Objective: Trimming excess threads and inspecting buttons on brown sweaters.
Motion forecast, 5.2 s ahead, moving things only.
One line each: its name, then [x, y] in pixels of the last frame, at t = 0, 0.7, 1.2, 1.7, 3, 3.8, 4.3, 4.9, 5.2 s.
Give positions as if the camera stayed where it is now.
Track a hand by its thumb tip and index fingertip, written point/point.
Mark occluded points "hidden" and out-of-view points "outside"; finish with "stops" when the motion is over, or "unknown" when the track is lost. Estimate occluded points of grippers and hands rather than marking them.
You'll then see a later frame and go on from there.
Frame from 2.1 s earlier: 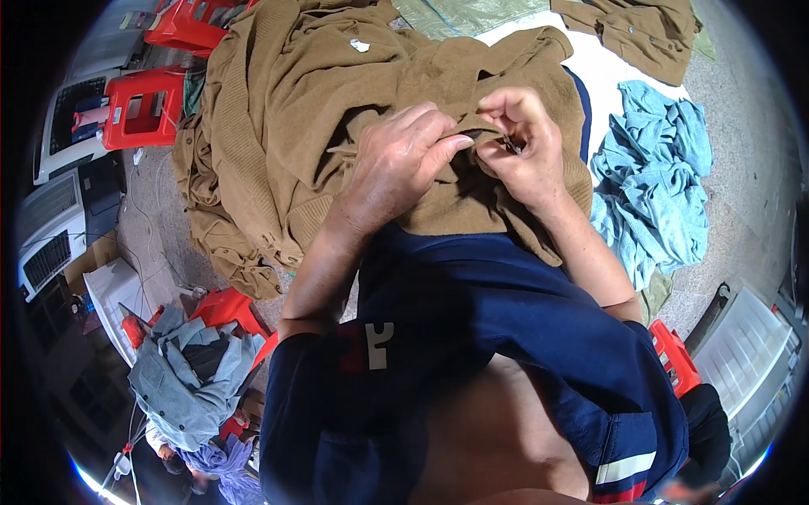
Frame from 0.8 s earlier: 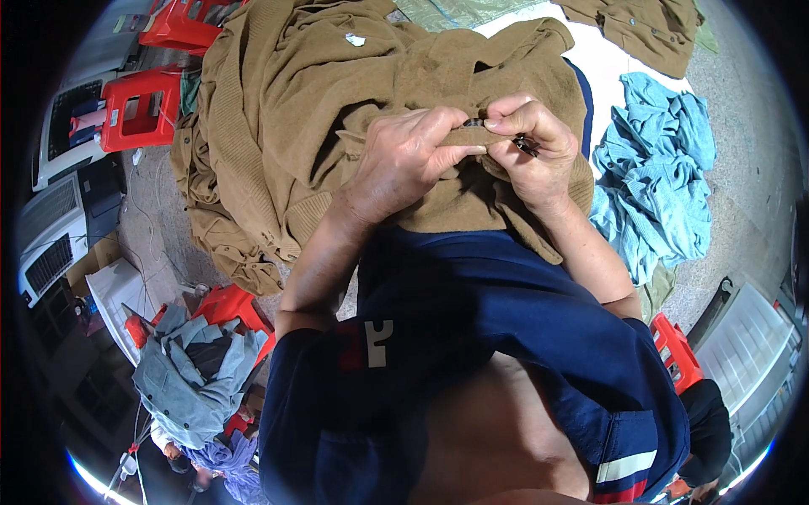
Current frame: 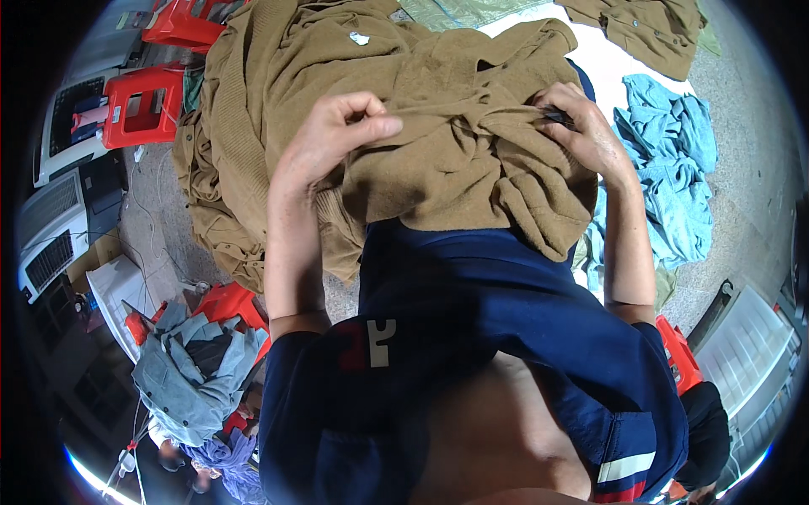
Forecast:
brown buttoned cardigan: [470, 151] [458, 156] [461, 170] [469, 104] outside stops
brown buttoned cardigan: [297, 82] [297, 82] [297, 82] [297, 82] [297, 82] [266, 174] [275, 173] [372, 138] [436, 89]
black thread snips: [555, 116] [477, 182] [488, 152] [494, 153] hidden [452, 70] [380, 176] [718, 197] [623, 187]
left hand: [393, 122]/[385, 130] [428, 100]/[441, 106] [455, 158]/[443, 129] [439, 144]/[439, 142] [279, 133]/[257, 130] [418, 165]/[428, 142] [271, 210]/[278, 209] [348, 143]/[373, 109] [420, 124]/[445, 125]
right hand: [544, 123]/[543, 109] [468, 142]/[472, 132] [447, 153]/[453, 120] [468, 138]/[475, 133] unknown

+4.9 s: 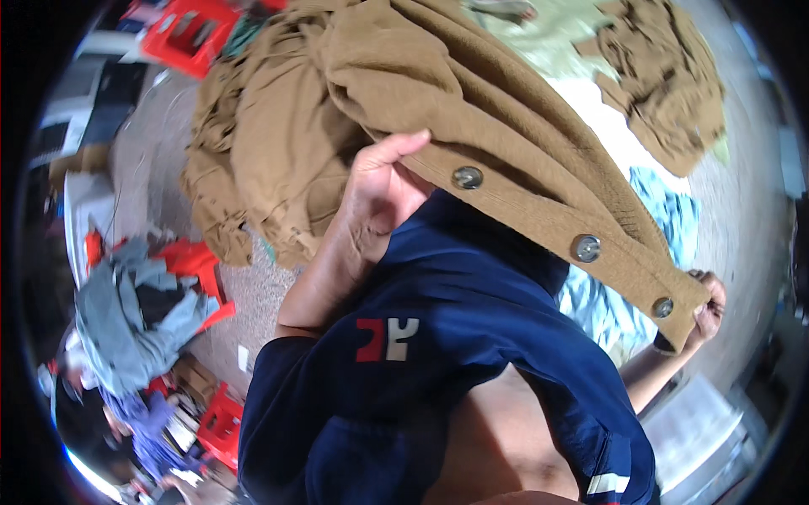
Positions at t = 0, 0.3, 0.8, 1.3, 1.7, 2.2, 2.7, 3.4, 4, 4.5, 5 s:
brown buttoned cardigan: [487, 126] [502, 118] [501, 130] [527, 130] [536, 138] [537, 139] [543, 141] [541, 139] [546, 137] [585, 156] [606, 175]
black thread snips: [696, 276] [612, 258] [611, 239] [581, 232] [555, 243] [551, 241] [577, 242] [569, 241] [606, 258] [622, 284] [605, 269]
left hand: [414, 131]/[442, 113] [465, 145]/[482, 155] [469, 190]/[470, 202] [501, 206]/[500, 217] [535, 218]/[538, 225] [531, 215]/[537, 224] [519, 190]/[526, 199] [498, 159]/[509, 163] [525, 183]/[532, 201] [587, 231]/[580, 268] [592, 236]/[596, 235]
right hand: [691, 302]/[689, 288] [603, 261]/[604, 248] [611, 248]/[612, 228] [584, 231]/[577, 220] [553, 251]/[562, 242] [549, 248]/[559, 243] [573, 247]/[578, 240] [555, 245]/[562, 232] [592, 248]/[592, 256] [609, 270]/[609, 276] [601, 269]/[609, 265]

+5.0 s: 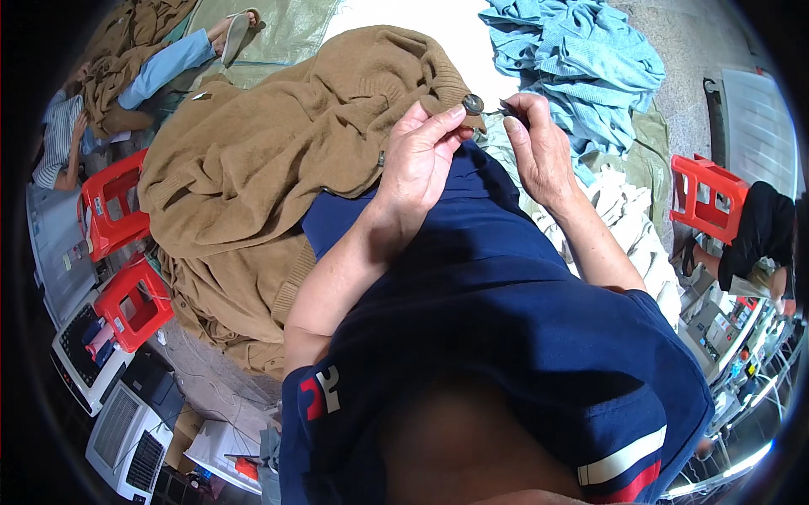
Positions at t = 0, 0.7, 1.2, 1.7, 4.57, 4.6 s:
brown buttoned cardigan: [291, 141] [290, 142] [288, 141] [293, 146] [343, 194] [346, 198]
black thread snips: [511, 110] [489, 117] [486, 115] [515, 91] hidden hidden
left hand: [455, 109]/[457, 102] [453, 115]/[453, 104] [453, 113]/[451, 106] [487, 138]/[488, 121] [213, 232]/[216, 224] [214, 238]/[215, 230]
right hand: [506, 117]/[512, 101] [491, 125]/[497, 113] [494, 119]/[494, 108] [492, 98]/[488, 88] [433, 28]/[431, 17] [443, 26]/[441, 11]

